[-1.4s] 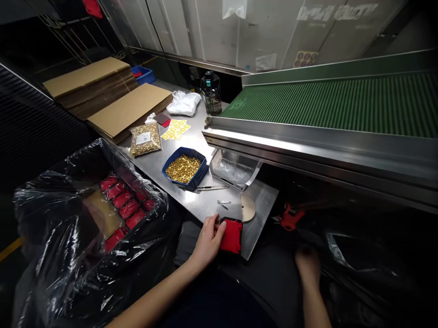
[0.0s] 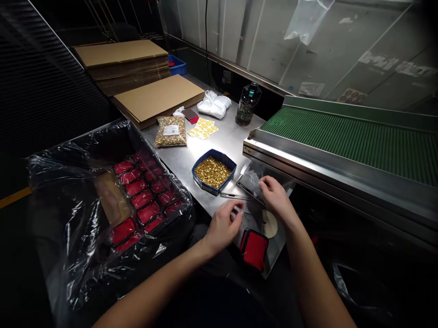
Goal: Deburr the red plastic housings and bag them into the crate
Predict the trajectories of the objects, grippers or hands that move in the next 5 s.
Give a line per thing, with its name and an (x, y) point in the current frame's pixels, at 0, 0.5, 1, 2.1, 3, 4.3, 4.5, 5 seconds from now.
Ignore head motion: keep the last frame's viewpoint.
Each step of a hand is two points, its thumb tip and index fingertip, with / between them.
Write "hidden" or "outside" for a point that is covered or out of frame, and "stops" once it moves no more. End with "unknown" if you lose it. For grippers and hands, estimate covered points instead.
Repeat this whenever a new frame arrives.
red plastic housing with black rim: (254, 249) (254, 249) (254, 249) (254, 249) (254, 249) (246, 282) (246, 282) (268, 268)
small clear plastic bag: (253, 181) (259, 196) (249, 178) (276, 200) (253, 230) (238, 260) (242, 263) (262, 256)
left hand: (243, 212)/(247, 204) (251, 199)/(253, 196) (240, 221)/(240, 221) (271, 196)/(271, 186) (244, 224)/(240, 229) (238, 251)/(227, 269) (243, 255)/(236, 262) (247, 264)/(250, 267)
right hand: (260, 182)/(258, 186) (271, 199)/(269, 199) (248, 179)/(251, 181) (280, 210)/(276, 213) (261, 219)/(259, 224) (253, 306)/(252, 291) (252, 308)/(246, 286) (263, 277)/(271, 273)

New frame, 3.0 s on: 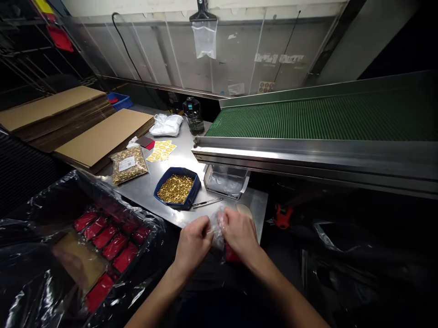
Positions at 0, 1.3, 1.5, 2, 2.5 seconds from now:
red plastic housing with black rim: (231, 254) (230, 283) (227, 283) (243, 259) hidden
small clear plastic bag: (218, 230) (219, 264) (223, 265) (237, 250) (232, 256)
left hand: (207, 228)/(202, 234) (215, 256)/(210, 279) (220, 258)/(215, 268) (224, 264)/(227, 267) (252, 275)/(260, 277)
right hand: (225, 216)/(225, 220) (243, 304)/(238, 289) (242, 306)/(232, 287) (241, 270)/(250, 262) (249, 261)/(238, 265)

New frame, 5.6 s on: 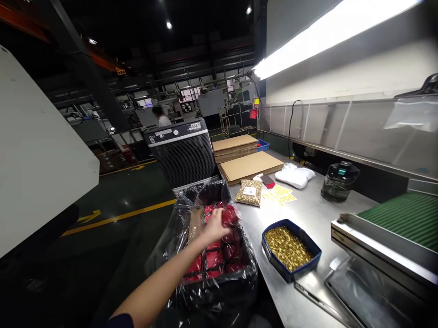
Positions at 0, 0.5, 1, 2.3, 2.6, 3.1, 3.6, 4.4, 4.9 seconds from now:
beige semicircular block: hidden hidden outside outside outside (334, 320) (330, 327) outside outside
left hand: (233, 231)/(228, 213) (201, 244)/(199, 240) (216, 231)/(215, 235) outside outside (326, 315)/(338, 323) (317, 313)/(335, 324) (319, 318)/(336, 324) (322, 324)/outside

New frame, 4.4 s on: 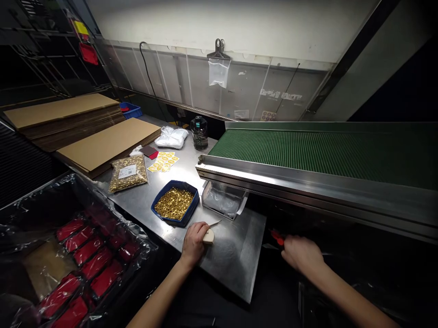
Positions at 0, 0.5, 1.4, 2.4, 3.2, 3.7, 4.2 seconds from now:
orange air blow gun: (282, 256) (283, 239) (270, 280) (280, 243) (289, 245) stops
beige semicircular block: (208, 236) (209, 238) (212, 232) (238, 233) (217, 236) (217, 240) (217, 240)
left hand: (204, 233)/(211, 228) (205, 235)/(212, 230) (206, 233)/(215, 223) (230, 234)/(242, 217) (215, 237)/(222, 222) (218, 235)/(216, 220) (206, 196)/(204, 193)

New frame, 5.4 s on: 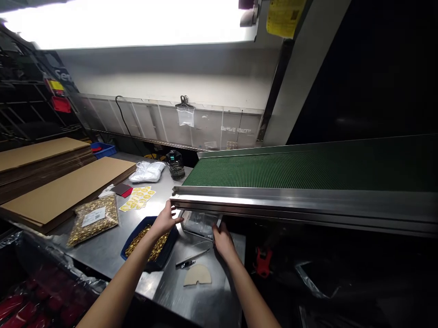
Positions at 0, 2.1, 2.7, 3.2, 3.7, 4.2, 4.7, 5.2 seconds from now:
blue bin of brass inserts: (148, 243) (148, 243) (148, 243) (148, 243) (149, 245) (157, 242) (159, 240) (161, 239)
left hand: (183, 217)/(177, 202) (189, 218)/(185, 215) (186, 216)/(183, 215) (182, 211)/(178, 209) (166, 220)/(158, 212) (140, 233)/(135, 234) (141, 229)/(135, 229) (141, 230)/(135, 230)

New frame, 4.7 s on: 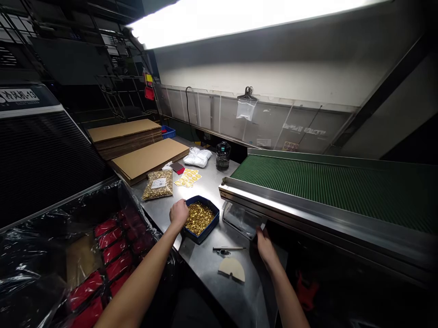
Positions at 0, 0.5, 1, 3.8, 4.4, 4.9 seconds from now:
left hand: (190, 205)/(185, 203) (190, 206)/(185, 204) (191, 206)/(188, 204) (210, 212)/(207, 207) (205, 221)/(202, 219) (221, 249)/(225, 253)

